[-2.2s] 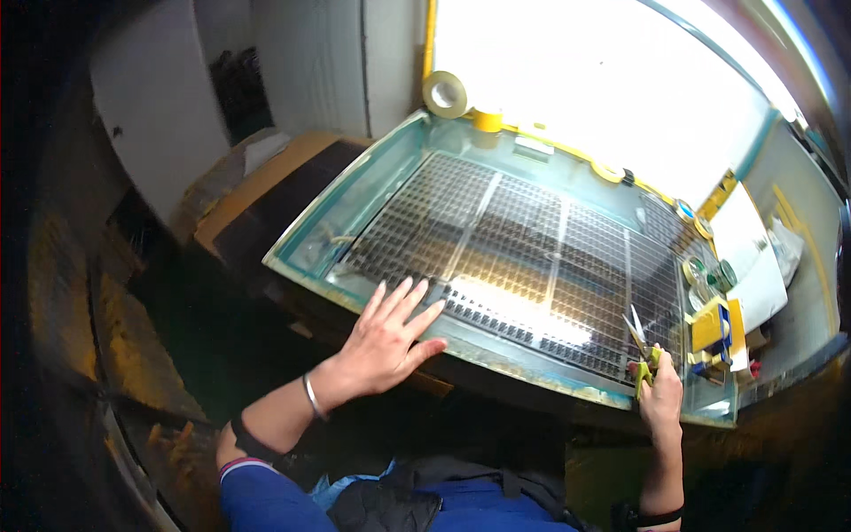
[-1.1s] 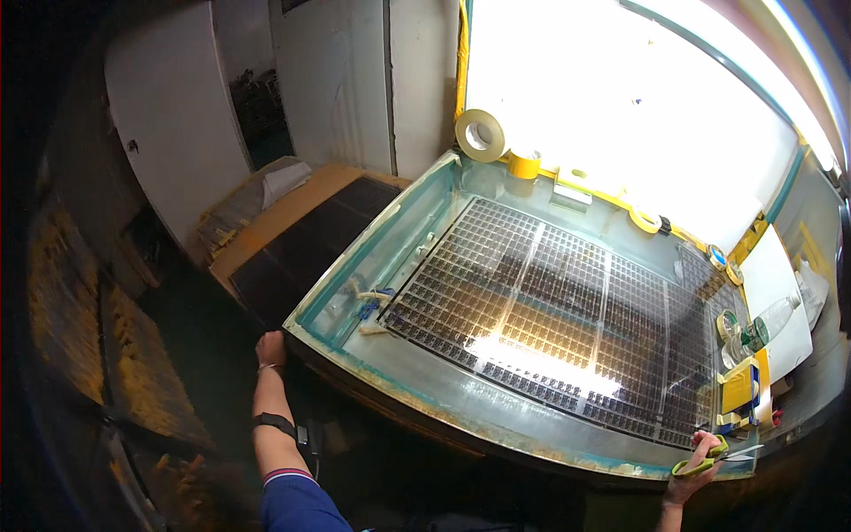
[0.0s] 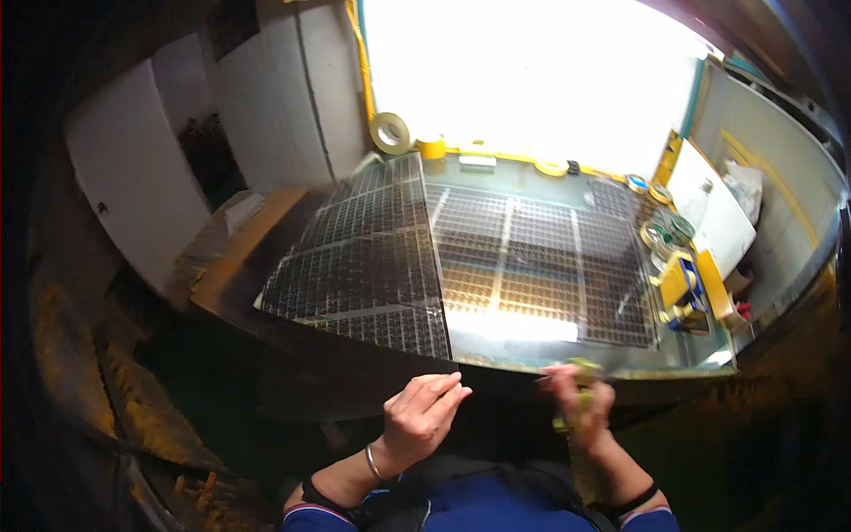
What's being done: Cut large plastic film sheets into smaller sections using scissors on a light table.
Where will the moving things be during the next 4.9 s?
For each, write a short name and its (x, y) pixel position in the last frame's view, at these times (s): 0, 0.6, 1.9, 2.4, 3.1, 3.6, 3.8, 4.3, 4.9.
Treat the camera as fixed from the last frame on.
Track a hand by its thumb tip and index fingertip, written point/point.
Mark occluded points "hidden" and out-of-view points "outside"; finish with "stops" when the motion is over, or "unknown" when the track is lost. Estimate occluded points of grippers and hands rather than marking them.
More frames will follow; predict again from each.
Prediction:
yellow-green scissors: (580, 386) (596, 378) (629, 416) (582, 447) (575, 427) (579, 423) (579, 424) (575, 435) (575, 445)
dark grid-printed film sheet: (366, 266) (465, 315) (496, 307) (527, 319) (532, 321) (539, 321) (536, 321) (531, 322) (523, 325)
left hand: (463, 395)/(461, 388) (339, 349)/(336, 343) (495, 392)/(499, 388) (574, 398)/(578, 404) (576, 392)/(576, 405) (590, 398)/(583, 410) (588, 399)/(583, 411) (575, 402)/(573, 402) (565, 411)/(566, 408)
right hand: (561, 380)/(556, 380) (568, 395)/(576, 399) (623, 419)/(597, 430) (568, 450)/(550, 461) (561, 424)/(544, 425) (567, 421)/(551, 412) (567, 419)/(552, 413) (567, 437)/(547, 449) (562, 453)/(563, 473)

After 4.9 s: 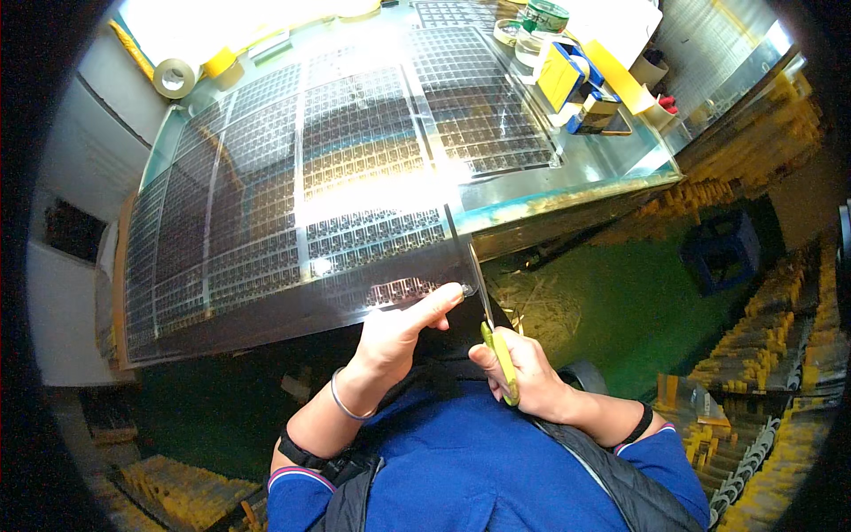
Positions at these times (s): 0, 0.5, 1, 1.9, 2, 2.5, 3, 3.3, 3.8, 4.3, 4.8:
yellow-green scissors: (491, 330) (489, 329) (489, 327) (507, 318) (511, 308) (514, 298) (519, 284) (526, 262) (541, 233) (559, 210) (575, 182)
dark grid-printed film sheet: (295, 223) (295, 226) (294, 232) (309, 246) (316, 251) (321, 257) (329, 261) (341, 260) (354, 259) (368, 257) (378, 250)
left hand: (450, 296)/(454, 288) (452, 292)/(455, 300) (459, 310)/(461, 325) (486, 349)/(496, 366) (498, 361)/(506, 378) (504, 373)/(506, 389) (513, 396)/(511, 414) (519, 398)/(516, 425) (515, 418)/(534, 439) (519, 412)/(526, 433) (516, 417)/(524, 427)
right hand: (474, 351)/(492, 368) (471, 346)/(488, 366) (472, 347)/(488, 363) (496, 344)/(495, 348) (495, 329)/(494, 329) (496, 310)/(497, 322) (501, 295)/(496, 309) (506, 277)/(500, 285) (520, 243)/(512, 250) (532, 231)/(532, 231) (554, 190)/(546, 194)

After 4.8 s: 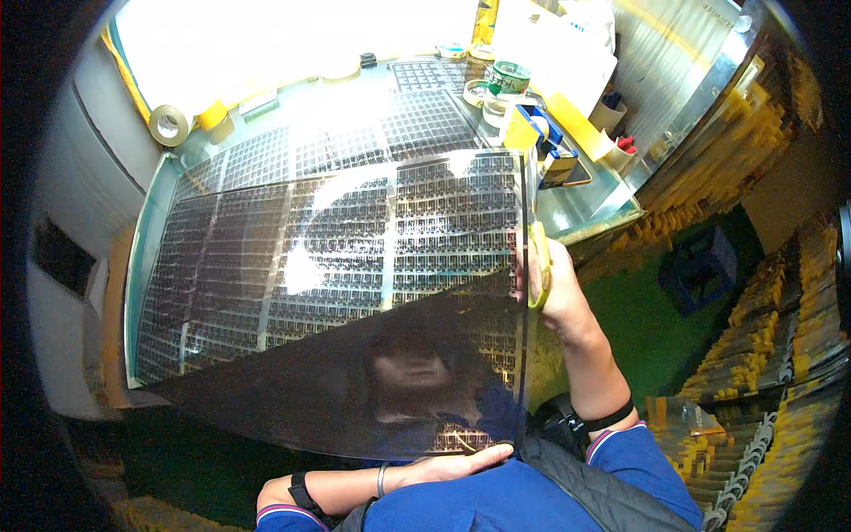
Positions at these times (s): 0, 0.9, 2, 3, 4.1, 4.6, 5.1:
yellow-green scissors: (536, 237) (444, 381) (452, 375) (487, 310) (466, 356) stops
dark grid-printed film sheet: (366, 306) (261, 299) (284, 309) (222, 288) (286, 273) (299, 278) (296, 283)
left hand: (504, 449)/(513, 459) (368, 354)/(381, 344) (403, 363)/(409, 353) (131, 419)/(123, 403) (428, 312)/(438, 323) (453, 319)/(455, 338) (444, 321)/(447, 348)
right hand: (518, 246)/(511, 249) (424, 399)/(434, 413) (449, 390)/(445, 408) (462, 330)/(468, 332) (463, 365)/(432, 378) (451, 352)/(427, 348) (448, 358)/(430, 367)

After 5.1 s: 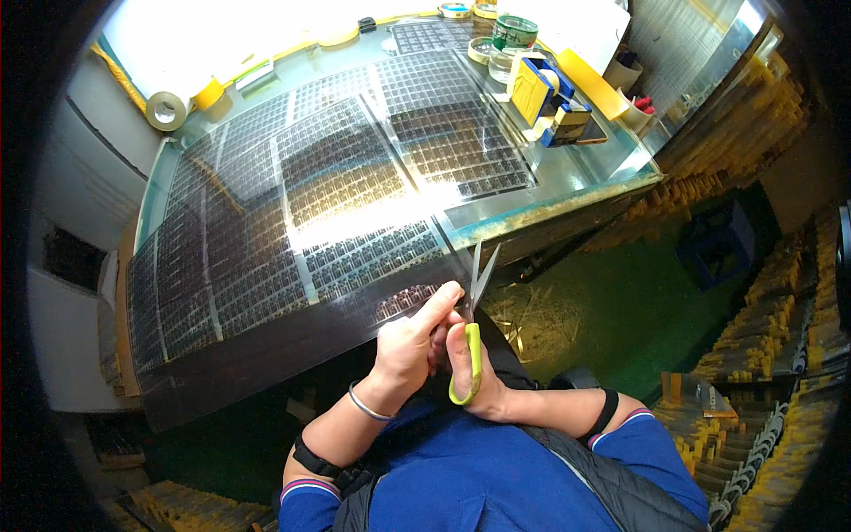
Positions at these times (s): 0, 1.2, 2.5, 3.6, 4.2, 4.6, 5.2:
yellow-green scissors: (471, 322) (476, 338) (494, 323) (512, 294) (519, 271) (526, 249) (539, 224)
dark grid-printed film sheet: (290, 253) (285, 257) (307, 267) (333, 280) (344, 279) (353, 279) (361, 273)
left hand: (448, 288)/(452, 318) (444, 314)/(445, 327) (479, 363)/(487, 379) (508, 401)/(514, 424) (507, 410)/(511, 433) (509, 419)/(518, 436) (487, 411)/(514, 425)
right hand: (452, 328)/(434, 338) (458, 355)/(466, 370) (478, 348)/(482, 350) (493, 316)/(489, 316) (498, 286)/(494, 291) (505, 267)/(504, 272) (515, 249)/(513, 243)

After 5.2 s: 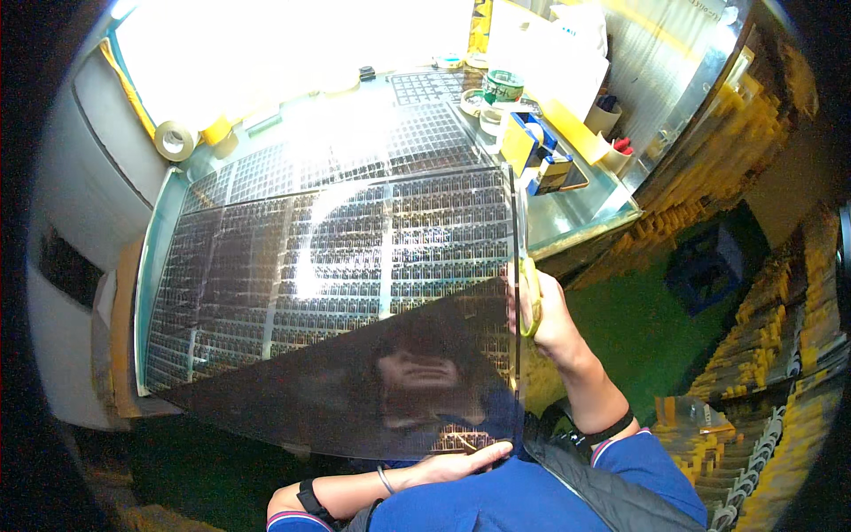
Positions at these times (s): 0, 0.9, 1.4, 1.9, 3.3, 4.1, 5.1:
yellow-green scissors: (528, 266) (500, 299) (442, 384) (449, 367) (480, 326) (478, 232) (522, 221)
dark grid-printed film sheet: (366, 313) (320, 280) (280, 302) (282, 312) (207, 301) (332, 202) (332, 202)
left hand: (485, 439)/(512, 450) (302, 438)/(313, 449) (397, 335)/(410, 336) (427, 348)/(431, 360) (177, 454)/(155, 437) (176, 302)/(157, 278) (187, 397)/(171, 383)
right hand: (507, 289)/(505, 284) (479, 305)/(484, 326) (428, 401)/(434, 418) (440, 376)/(415, 385) (458, 342)/(454, 347) (477, 258)/(498, 211) (504, 202)/(507, 196)

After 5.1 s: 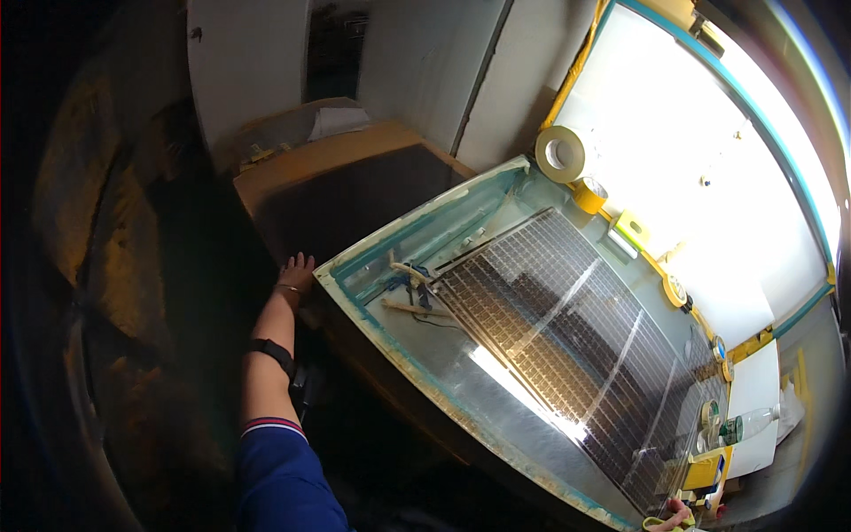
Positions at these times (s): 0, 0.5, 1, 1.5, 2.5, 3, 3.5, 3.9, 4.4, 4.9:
yellow-green scissors: (675, 524) (680, 525) (672, 515) (567, 525) (633, 527) (665, 517) outside outside outside outside
clear finely patterned film sheet: (352, 206) (350, 207) (399, 223) (480, 457) (518, 471) (498, 421) (594, 430) (605, 451) stops
left hand: (309, 278)/(312, 250) (298, 278)/(294, 277) (438, 255)/(452, 247) outside (379, 453)/(377, 459) (345, 438)/(360, 440) (546, 497)/(549, 491) (588, 529)/outside stops
right hand: (684, 510)/(684, 504) (679, 510)/(677, 504) (672, 502)/(669, 501) (555, 526)/(535, 530) outside (647, 520)/(639, 514) outside outside outside outside

